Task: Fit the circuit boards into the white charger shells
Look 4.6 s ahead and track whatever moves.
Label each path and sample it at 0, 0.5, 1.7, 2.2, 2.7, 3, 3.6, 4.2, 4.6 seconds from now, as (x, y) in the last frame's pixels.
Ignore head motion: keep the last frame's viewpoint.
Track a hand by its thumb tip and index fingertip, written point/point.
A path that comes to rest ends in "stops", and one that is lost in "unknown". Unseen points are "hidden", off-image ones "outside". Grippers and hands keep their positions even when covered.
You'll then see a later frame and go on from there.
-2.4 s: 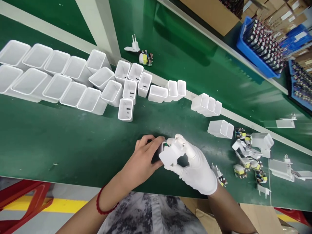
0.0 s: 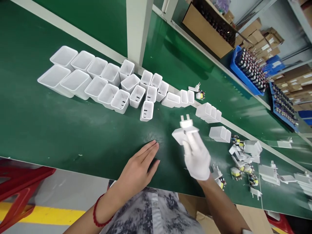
white charger shell: (179, 136) (184, 138) (273, 111) (300, 136) stops
circuit board with white plug cap: (187, 127) (180, 133) (282, 104) (306, 133) stops
white charger shell: (218, 133) (218, 133) (218, 133) (218, 133) (214, 137) (200, 151) (186, 150) (190, 149) (191, 149)
circuit board with white plug cap: (199, 94) (199, 94) (199, 94) (199, 94) (271, 116) outside (204, 153) (213, 150) (212, 150)
right hand: (184, 141)/(186, 128) (195, 136)/(194, 126) (250, 109)/(253, 106) (233, 115)/(235, 103) unknown

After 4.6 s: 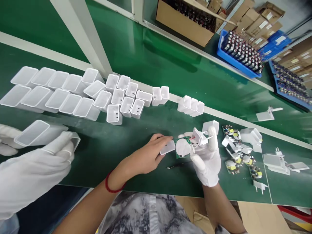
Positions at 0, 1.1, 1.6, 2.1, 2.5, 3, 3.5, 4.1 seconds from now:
white charger shell: (167, 148) (158, 148) (158, 149) (158, 149) (159, 149) (159, 149) (162, 152) (156, 142)
circuit board with white plug cap: (186, 146) (167, 146) (166, 148) (167, 146) (167, 147) (166, 147) (165, 147) (163, 136)
left hand: (163, 153)/(175, 137) (164, 155)/(162, 140) (163, 154)/(162, 141) unknown
right hand: (192, 156)/(210, 127) (169, 158)/(182, 126) (166, 160)/(177, 131) (167, 159)/(183, 128) (168, 159)/(180, 130) (168, 159)/(179, 131) (169, 154)/(178, 137) (160, 150)/(156, 136)

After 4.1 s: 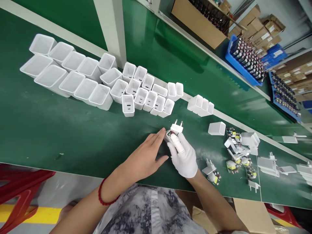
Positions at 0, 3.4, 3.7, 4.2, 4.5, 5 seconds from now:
white charger shell: (170, 138) (266, 108) stops
circuit board with white plug cap: (174, 133) (271, 102) stops
white charger shell: (217, 129) (217, 129) (217, 129) (206, 135) (188, 142) (172, 140)
circuit board with white plug cap: (232, 133) (232, 133) (231, 131) (232, 132) (233, 132) (272, 130)
left hand: (164, 155)/(166, 129) (265, 164)/(266, 169) (218, 135)/(223, 120) (211, 141)/(210, 128) (195, 148)/(193, 134) (179, 148)/(179, 126)
right hand: (171, 145)/(171, 132) (230, 133)/(236, 130) (228, 133)/(233, 133) (229, 134)/(232, 130) (230, 133)/(235, 134) (292, 131)/(266, 113)

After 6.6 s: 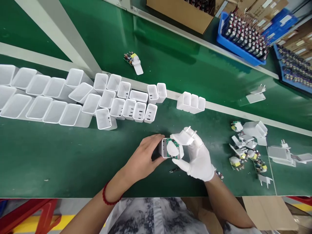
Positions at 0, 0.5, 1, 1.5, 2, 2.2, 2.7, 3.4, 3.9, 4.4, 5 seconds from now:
white charger shell: (164, 148) (164, 149) (165, 149) (165, 150) (166, 146) (167, 143) (166, 134) (171, 135) (174, 137) (256, 160) (242, 114)
circuit board with white plug cap: (174, 148) (170, 145) (169, 143) (168, 144) (170, 140) (170, 137) (168, 129) (167, 132) (173, 131) (272, 150) (258, 107)
left hand: (164, 156)/(166, 137) (163, 155)/(167, 138) (162, 155)/(166, 137) (162, 154)/(166, 137) (164, 156)/(167, 138) (161, 165)/(163, 138) (149, 161)/(150, 141) (169, 151)/(163, 129) (177, 135)/(176, 118) (211, 182)/(214, 165) (191, 172)/(191, 161)
right hand: (174, 158)/(184, 129) (171, 155)/(176, 129) (171, 155)/(176, 130) (170, 154)/(174, 128) (166, 158)/(166, 143) (168, 149)/(164, 135) (170, 141)/(169, 126) (179, 132)/(177, 121) (178, 133)/(171, 120) (254, 150)/(239, 139) (242, 107)/(236, 100)

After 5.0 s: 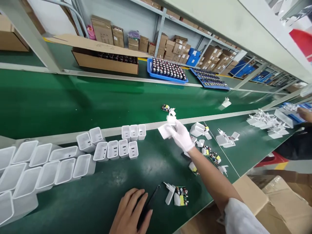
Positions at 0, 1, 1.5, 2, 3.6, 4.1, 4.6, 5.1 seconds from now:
white charger shell: (165, 131) (128, 158) stops
circuit board with white plug cap: (171, 123) (160, 128) stops
white charger shell: (133, 150) (132, 149) (119, 197) hidden (98, 229) (100, 227) (100, 227) (99, 225)
circuit board with white plug cap: (167, 109) (179, 110) (169, 146) outside (97, 228) (93, 231) (88, 233) outside
left hand: (149, 210)/(149, 194) (130, 159)/(134, 155) (119, 208)/(126, 205) outside (114, 233)/(107, 204) (114, 233)/(105, 205) (111, 232)/(105, 204) (103, 230)/(105, 202)
right hand: (165, 125)/(164, 119) (176, 109)/(179, 105) (173, 137)/(162, 129) (122, 230)/(117, 220) outside/(105, 210) unknown

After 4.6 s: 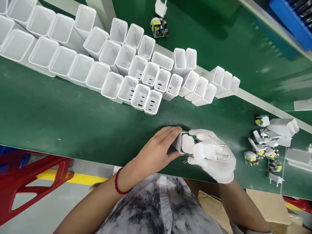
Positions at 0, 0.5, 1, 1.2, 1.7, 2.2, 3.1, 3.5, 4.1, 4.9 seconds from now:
circuit board with white plug cap: (193, 145) (192, 145) (190, 145) (188, 142) (195, 145) (200, 148) (195, 145) (192, 144) (188, 141) (182, 142)
left hand: (179, 151)/(186, 130) (174, 145)/(186, 129) (176, 146)/(187, 129) (178, 150)/(186, 131) (177, 147)/(186, 133) (179, 150)/(186, 132) (181, 150)/(186, 132) (181, 151)/(187, 133) (179, 150)/(186, 133) (181, 147)/(185, 127)

